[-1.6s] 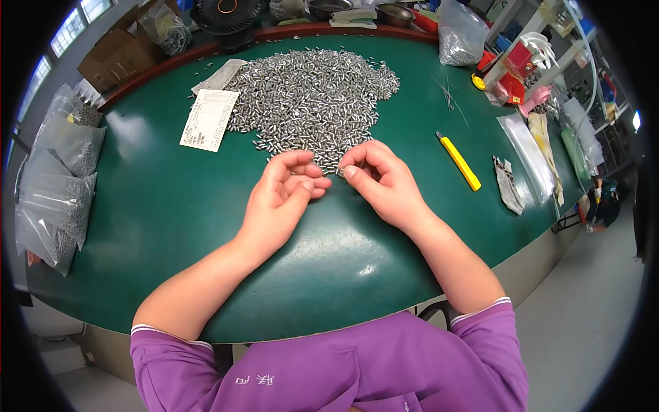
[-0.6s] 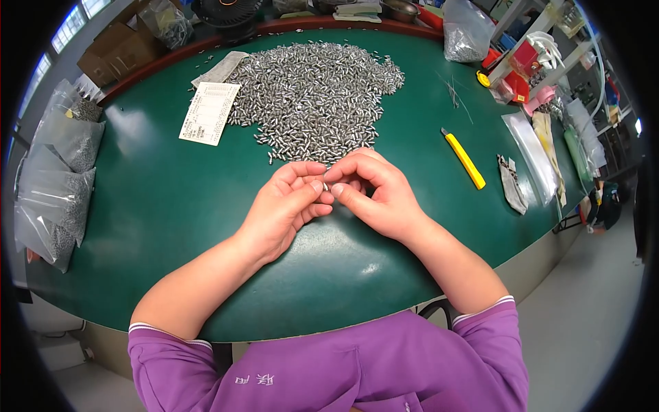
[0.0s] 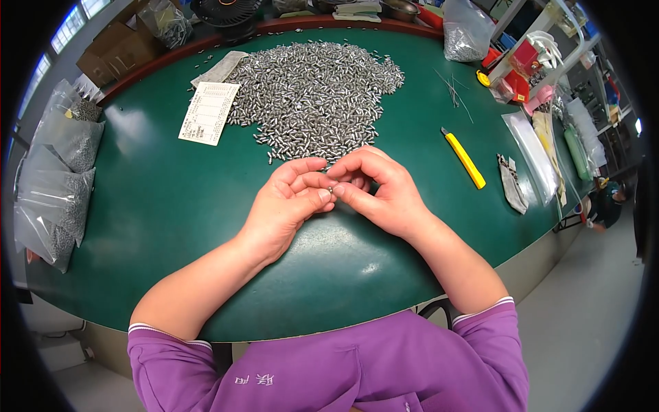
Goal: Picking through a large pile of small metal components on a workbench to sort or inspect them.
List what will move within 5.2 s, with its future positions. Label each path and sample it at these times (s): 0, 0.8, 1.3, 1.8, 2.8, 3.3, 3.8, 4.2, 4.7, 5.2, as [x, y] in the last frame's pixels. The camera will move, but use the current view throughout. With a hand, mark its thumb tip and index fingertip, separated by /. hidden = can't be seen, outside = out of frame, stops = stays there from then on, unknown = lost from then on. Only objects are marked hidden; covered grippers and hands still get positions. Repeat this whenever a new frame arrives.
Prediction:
yellow utility knife: [464, 160] [464, 160] [464, 160] [464, 160] [464, 160] [467, 163] [466, 281] [425, 282] [402, 284] [400, 281]
small metal pin: [331, 191] [330, 189] [331, 192] [329, 196] hidden hidden hidden [375, 248] [376, 255] [374, 257]
left hand: [325, 190]/[322, 163] [325, 188]/[322, 163] [325, 190]/[322, 163] [324, 191]/[322, 166] [327, 200]/[331, 194] [327, 225]/[330, 218] [356, 255]/[360, 250] [366, 251]/[364, 246] [369, 259]/[363, 253] [369, 259]/[362, 254]
right hand: [337, 188]/[335, 176] [336, 188]/[333, 175] [337, 190]/[335, 181] [337, 192]/[335, 184] [423, 135]/[430, 117] [476, 185]/[479, 176] [467, 295]/[467, 273] [428, 307]/[434, 276] [406, 312]/[411, 281] [409, 314]/[409, 280]

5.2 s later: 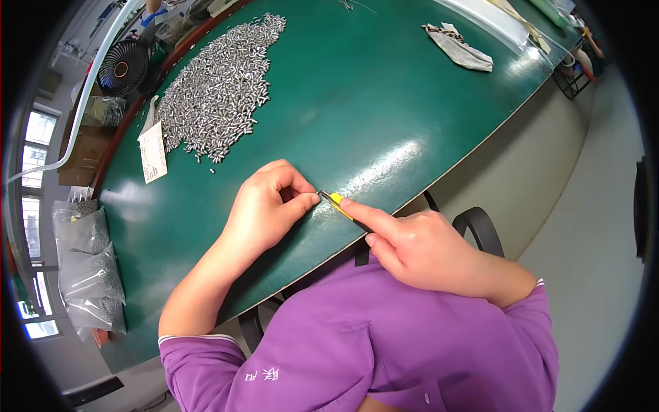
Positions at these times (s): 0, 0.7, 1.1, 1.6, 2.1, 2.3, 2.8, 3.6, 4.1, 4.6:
yellow utility knife: [342, 207] [387, 78] [372, 57] stops
small metal pin: [317, 194] hidden hidden [235, 154] [228, 149] [226, 150] hidden hidden hidden hidden
left hand: [312, 198]/[303, 196] [263, 176]/[265, 169] [242, 166]/[242, 160] [233, 156]/[234, 147] [226, 154]/[229, 145] [221, 153]/[229, 142] [236, 158]/[244, 152] [232, 158]/[241, 153] [229, 156]/[240, 148] [234, 158]/[240, 151]
right hand: [378, 240]/[350, 203] [415, 113]/[390, 79] [306, 83]/[291, 63] [270, 117]/[264, 110] [267, 117]/[266, 109] [257, 128]/[254, 118] [247, 155]/[215, 135] [267, 132]/[262, 123] [260, 131]/[257, 124] [248, 139]/[240, 130]

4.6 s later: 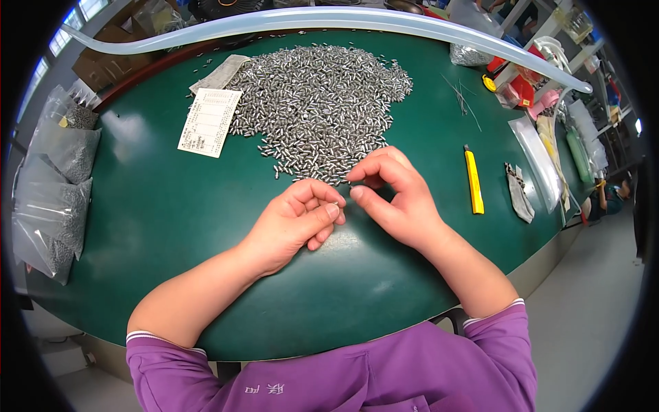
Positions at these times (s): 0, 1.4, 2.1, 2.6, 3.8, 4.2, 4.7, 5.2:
left hand: [334, 206]/[341, 200] [336, 206]/[342, 204] [326, 195]/[344, 203] [327, 199]/[338, 192] [332, 203]/[342, 203] [332, 201]/[339, 196] [334, 203]/[342, 198] [327, 198]/[340, 198]
right hand: [355, 194]/[354, 181] [347, 205]/[340, 195] [362, 180]/[359, 172] [354, 189]/[356, 179] [366, 179]/[370, 172] [363, 183]/[367, 175] [345, 200]/[344, 193] [367, 173]/[366, 165]

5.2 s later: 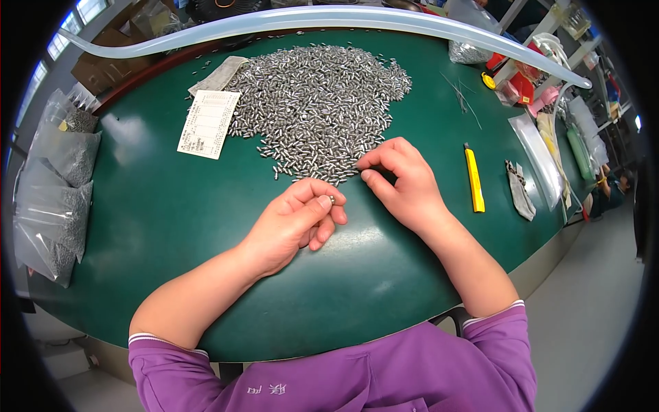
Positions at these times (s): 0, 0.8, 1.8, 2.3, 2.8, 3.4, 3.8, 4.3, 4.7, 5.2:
left hand: [327, 198]/[340, 198] [326, 198]/[338, 194] [334, 200]/[340, 205] [323, 186]/[337, 195] [320, 183]/[333, 193] [323, 189]/[333, 193] [333, 201]/[344, 194] [327, 197]/[339, 199] [320, 194]/[339, 197] [334, 201]/[342, 194]
right hand: [367, 173]/[366, 164] [356, 184]/[358, 178] [349, 203]/[347, 192] [366, 176]/[364, 167] [365, 178]/[364, 171] [356, 184]/[350, 170] [344, 206]/[337, 198] [369, 167]/[366, 157] [370, 171]/[369, 163] [349, 195]/[346, 188]

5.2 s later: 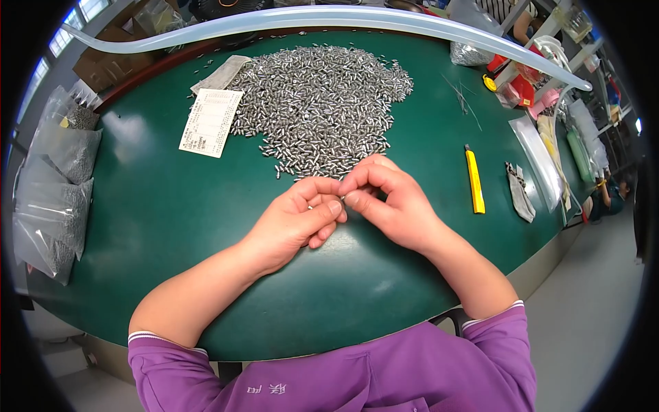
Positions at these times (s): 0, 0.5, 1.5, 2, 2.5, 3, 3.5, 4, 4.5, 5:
handful of small metal pins: [310, 207] hidden hidden [325, 215] [324, 213] [324, 212] [324, 211] [324, 211] [315, 204] [322, 215]
left hand: [336, 200]/[344, 193] [332, 196]/[343, 199] [335, 198]/[340, 196] [330, 191]/[341, 199] [325, 191]/[341, 196] [333, 198]/[341, 195] [335, 197]/[342, 200] [324, 192]/[337, 190] [336, 201]/[340, 199] [327, 190]/[338, 199]
right hand: [350, 195]/[348, 187] [370, 170]/[369, 161] [357, 191]/[360, 181] [367, 176]/[365, 166] [375, 172]/[375, 163] [365, 180]/[365, 171] [358, 184]/[356, 173] [357, 189]/[355, 180] [346, 201]/[346, 192] [355, 187]/[350, 176]

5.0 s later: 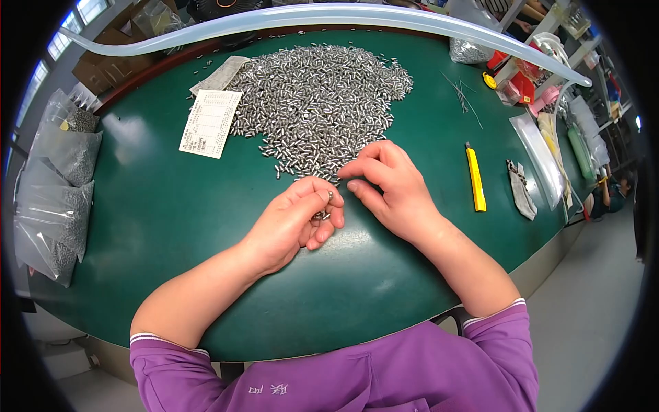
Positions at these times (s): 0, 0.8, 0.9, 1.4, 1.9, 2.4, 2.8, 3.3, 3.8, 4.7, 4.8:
handful of small metal pins: [321, 215] [319, 214] [320, 214] [314, 222] [313, 201] [319, 215] [316, 199] [315, 198] [316, 199] [318, 214] [317, 213]
right hand: [355, 187]/[349, 176] [362, 183]/[362, 174] [364, 181]/[364, 171] [362, 181]/[364, 172] [351, 188]/[347, 180] [366, 173]/[360, 163] [361, 180]/[366, 174] [366, 177]/[365, 170] [348, 196]/[344, 184] [370, 171]/[369, 162] [371, 172]/[369, 163]

